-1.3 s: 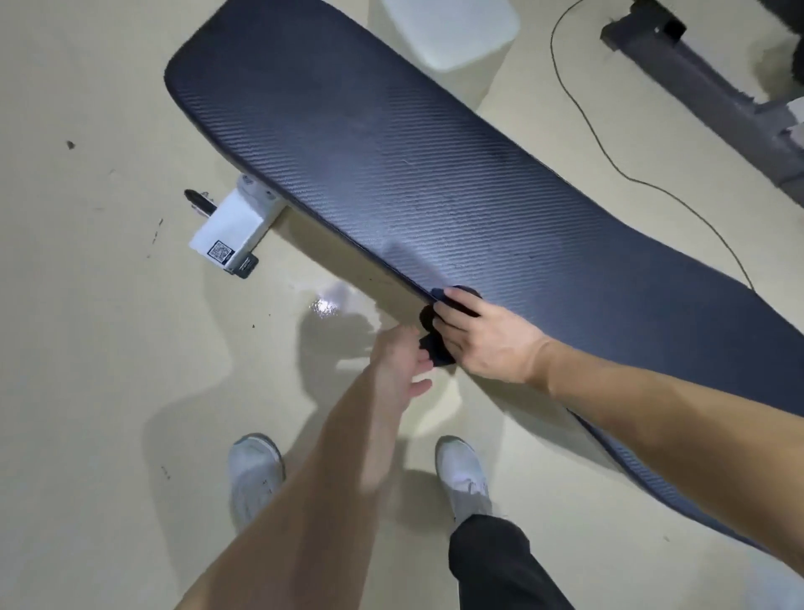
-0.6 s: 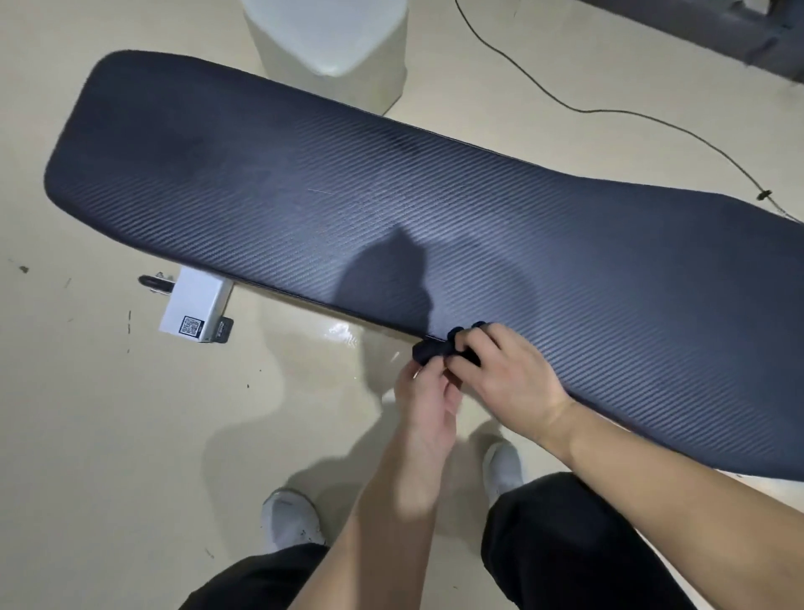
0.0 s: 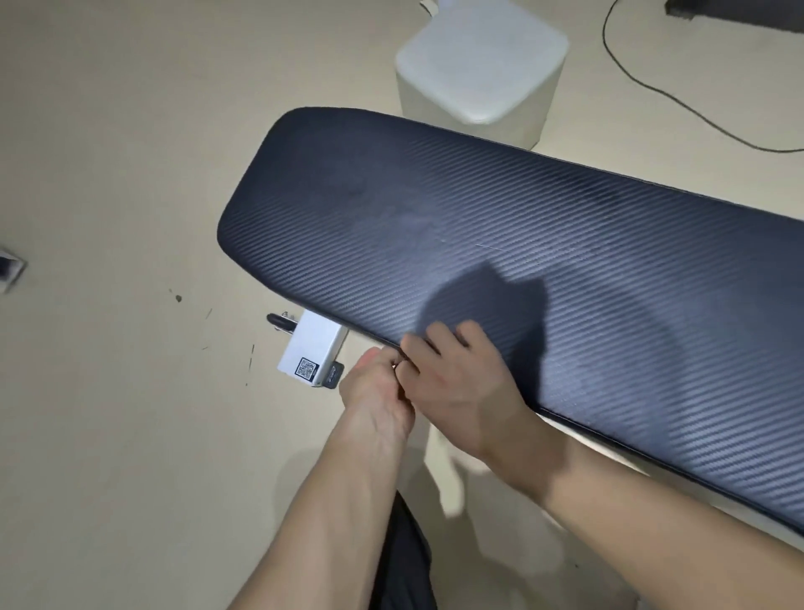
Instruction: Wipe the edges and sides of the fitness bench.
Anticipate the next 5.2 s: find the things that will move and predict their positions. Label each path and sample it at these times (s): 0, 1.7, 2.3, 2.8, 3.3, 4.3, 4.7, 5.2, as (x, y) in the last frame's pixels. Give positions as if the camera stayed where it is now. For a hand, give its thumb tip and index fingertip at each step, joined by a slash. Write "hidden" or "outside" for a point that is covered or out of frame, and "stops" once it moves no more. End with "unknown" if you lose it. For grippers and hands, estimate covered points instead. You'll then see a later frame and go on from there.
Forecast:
black towel: hidden (717, 489) (382, 350) (225, 266) (196, 208) (279, 126) (231, 273) (245, 155)
left hand: (420, 354)/(391, 344) (711, 494)/(732, 504) (397, 361)/(392, 357) (237, 271)/(235, 266) (210, 220)/(202, 224) (267, 109)/(275, 133) (210, 255)/(229, 268) (230, 133)/(257, 154)
right hand: (433, 360)/(425, 375) outside/(795, 535) (403, 339)/(417, 362) (262, 263)/(252, 283) (216, 237)/(209, 227) (246, 256)/(258, 195) (245, 259)/(259, 199) (250, 259)/(264, 204)

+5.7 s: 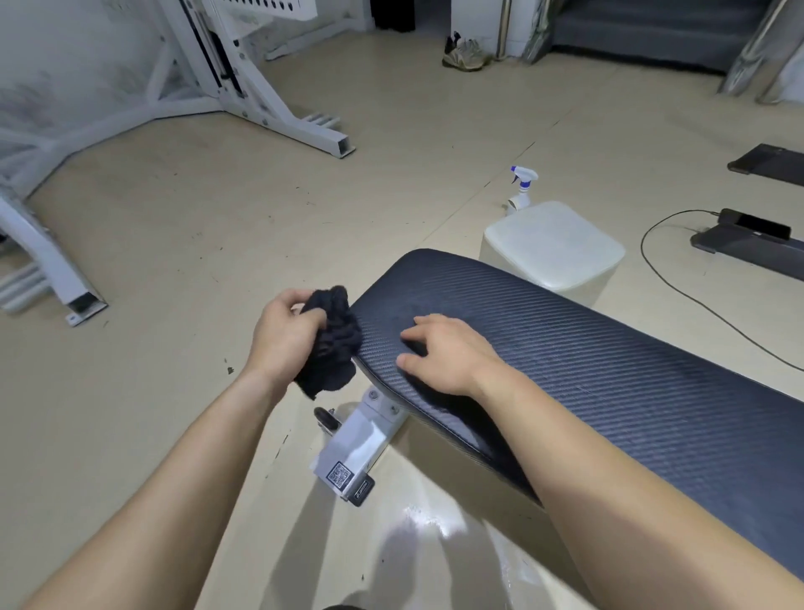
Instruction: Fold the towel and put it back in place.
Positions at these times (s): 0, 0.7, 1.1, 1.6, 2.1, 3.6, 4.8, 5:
black towel: (329, 341) (501, 359) (501, 345) (528, 275) (505, 304) (646, 221) outside outside
left hand: (319, 324)/(330, 306) (452, 345)/(460, 309) (452, 298)/(465, 289) (453, 318)/(478, 292) (408, 266)/(414, 266) (588, 204)/(579, 196) outside outside
right hand: (397, 355)/(400, 325) (512, 329)/(497, 322) (518, 304)/(519, 295) (555, 126)/(549, 132) (604, 224)/(628, 227) (743, 141)/(720, 154) outside outside

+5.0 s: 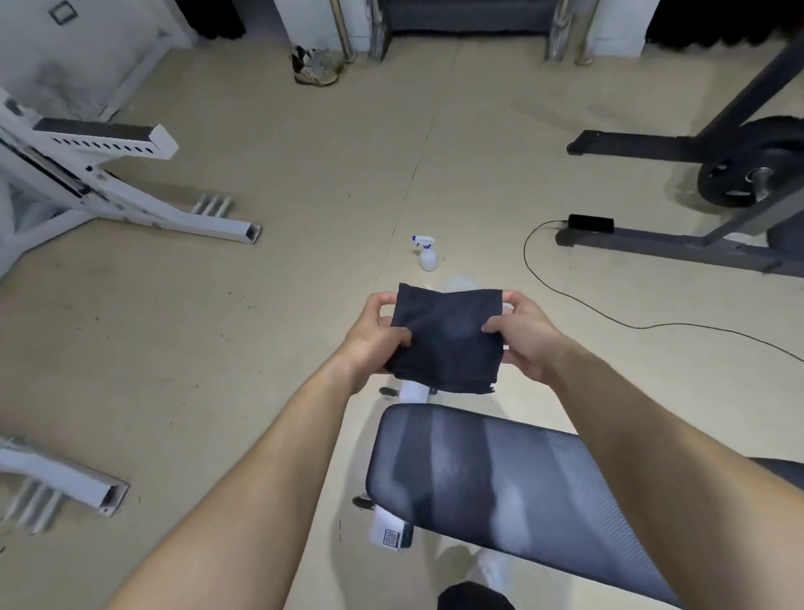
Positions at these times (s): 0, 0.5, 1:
black towel: (446, 338) (473, 308) (468, 315)
left hand: (406, 339)/(408, 303) (443, 301)/(458, 287) (452, 310)/(463, 302)
right hand: (488, 331)/(481, 303) (494, 306)/(498, 294) (480, 311)/(495, 303)

